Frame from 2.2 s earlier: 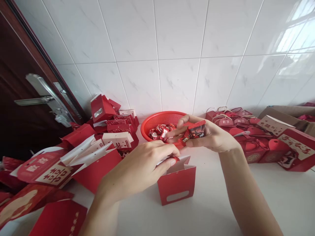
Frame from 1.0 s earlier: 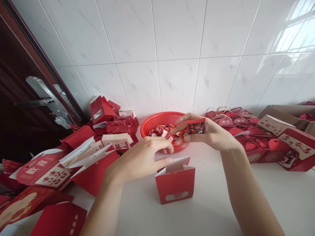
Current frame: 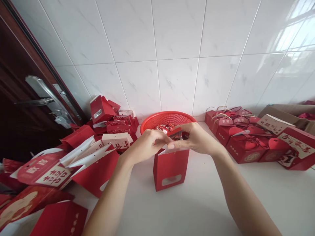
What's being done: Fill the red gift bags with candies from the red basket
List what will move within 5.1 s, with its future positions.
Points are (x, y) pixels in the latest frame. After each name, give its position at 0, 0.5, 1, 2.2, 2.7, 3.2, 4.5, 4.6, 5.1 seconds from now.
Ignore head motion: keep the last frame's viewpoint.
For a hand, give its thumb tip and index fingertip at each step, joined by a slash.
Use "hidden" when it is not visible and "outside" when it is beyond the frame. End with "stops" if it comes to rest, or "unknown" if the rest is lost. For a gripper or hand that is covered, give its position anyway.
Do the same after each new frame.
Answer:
red gift bag with oval window: (171, 168) (172, 165) (179, 176) (179, 176) (179, 176) (180, 175) (179, 143) (178, 145) (180, 146)
red and white candy packet: hidden hidden hidden (175, 122) (176, 120) (180, 145) hidden hidden hidden
left hand: (170, 142)/(171, 149) (170, 155)/(174, 142) (171, 155)/(176, 152) (174, 116)/(171, 114) (173, 118)/(171, 109) (172, 160)/(174, 156) (157, 119)/(161, 118) (157, 117)/(162, 118) (167, 121)/(160, 103)
right hand: (166, 147)/(174, 143) (168, 135)/(179, 136) (195, 117)/(192, 112) (176, 122)/(181, 126) (178, 120)/(181, 125) (189, 145)/(187, 146) (184, 125)/(181, 119) (183, 124)/(182, 125) (187, 120)/(189, 123)

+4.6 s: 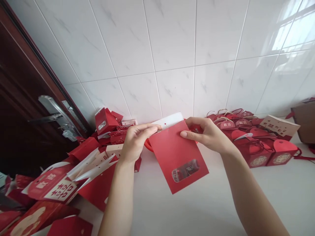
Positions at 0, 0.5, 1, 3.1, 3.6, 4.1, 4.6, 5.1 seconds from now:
red gift bag with oval window: (178, 155) (180, 155) (181, 158) (195, 159) (220, 170) (227, 174) outside outside
left hand: (157, 128)/(161, 128) (166, 131)/(159, 114) (166, 130)/(161, 126) unknown
right hand: (181, 134)/(182, 133) (185, 129)/(188, 132) (185, 127)/(186, 130) (200, 134)/(201, 137) (232, 156)/(234, 158) (242, 165)/(243, 163) outside unknown

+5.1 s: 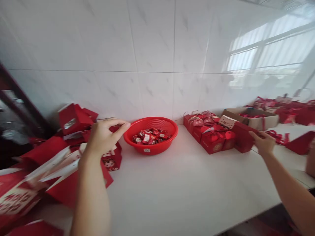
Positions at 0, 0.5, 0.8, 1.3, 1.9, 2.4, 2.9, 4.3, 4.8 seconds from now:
red gift bag with oval window: (252, 132) (241, 133) (236, 133) stops
gift bag with cartoon couple: (111, 158) (111, 158) (107, 158) (119, 158) (150, 158) (156, 166) stops
bunch of red wrapped candies: hidden hidden hidden hidden hidden hidden hidden (155, 130) (164, 125)
left hand: (128, 125)/(128, 127) (105, 135)/(107, 134) (112, 139)/(107, 147) (128, 147)/(129, 147) (144, 138)/(147, 143) (149, 150)/(153, 152) (149, 133)/(151, 133) (153, 130)/(154, 128) (148, 134)/(147, 133)

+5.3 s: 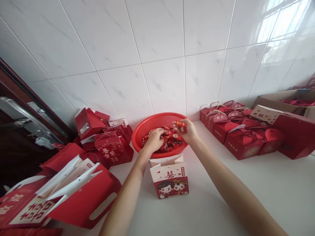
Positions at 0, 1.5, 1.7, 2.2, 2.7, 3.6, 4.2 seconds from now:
heart-patterned red and white candy packet: hidden hidden hidden (163, 133) (165, 130) (161, 124) (162, 124)
left hand: (160, 139)/(169, 133) (165, 123)/(168, 122) (161, 125)/(166, 121) (160, 136)/(164, 129) (163, 130)/(166, 124) (158, 121)/(159, 120) (161, 122)/(161, 121)
right hand: (180, 121)/(180, 121) (174, 118)/(177, 122) (172, 121)/(176, 123) (174, 121)/(180, 123) (174, 122)/(176, 123) (174, 120)/(175, 121) (173, 121)/(173, 122)

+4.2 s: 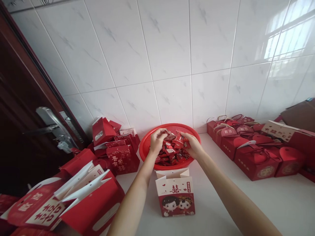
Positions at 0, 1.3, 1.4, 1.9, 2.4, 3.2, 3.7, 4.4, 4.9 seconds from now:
bunch of red wrapped candies: (184, 140) (180, 141) (180, 140) (180, 140) (180, 139) (178, 138) (176, 143) (179, 142) (175, 139)
heart-patterned red and white candy packet: (169, 136) (167, 136) (166, 135) (167, 133) (169, 138) (159, 142) (162, 147) (165, 143) (154, 142)
left hand: (168, 133)/(168, 133) (171, 136)/(170, 135) (171, 136)/(170, 133) (170, 135)/(166, 125) (172, 136)/(174, 134) (161, 144)/(151, 126) (165, 150)/(158, 134) (164, 148)/(159, 134) (154, 143)/(154, 143)
right hand: (179, 133)/(179, 134) (176, 135)/(178, 136) (175, 136)/(178, 137) (176, 135)/(178, 137) (176, 134)/(180, 137) (176, 131)/(177, 135) (170, 134)/(173, 139) (166, 143)/(171, 139) (172, 142)/(170, 134)

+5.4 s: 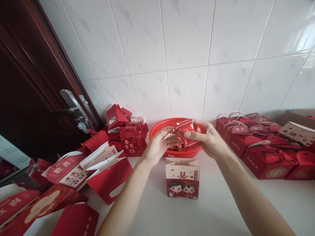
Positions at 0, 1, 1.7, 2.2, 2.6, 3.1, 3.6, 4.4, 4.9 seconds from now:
bunch of red wrapped candies: (187, 130) (190, 131) (196, 129) (191, 130) (194, 129) (193, 128) (188, 130) (189, 132) (187, 143)
heart-patterned red and white candy packet: (172, 136) (173, 133) (168, 126) (165, 132) (180, 130) (178, 128) (176, 133) (176, 127) (171, 136)
left hand: (172, 130)/(176, 132) (173, 130)/(177, 126) (172, 129)/(175, 123) (167, 135)/(174, 121) (175, 134)/(173, 122) (178, 134)/(172, 124) (186, 141)/(181, 130) (183, 139)/(178, 127) (178, 150)/(175, 149)
right hand: (184, 134)/(183, 130) (185, 129)/(182, 128) (191, 123)/(190, 125) (186, 130)/(184, 129) (189, 129)/(188, 125) (188, 127)/(186, 116) (182, 131)/(184, 119) (190, 122)/(187, 123) (184, 137)/(183, 137)

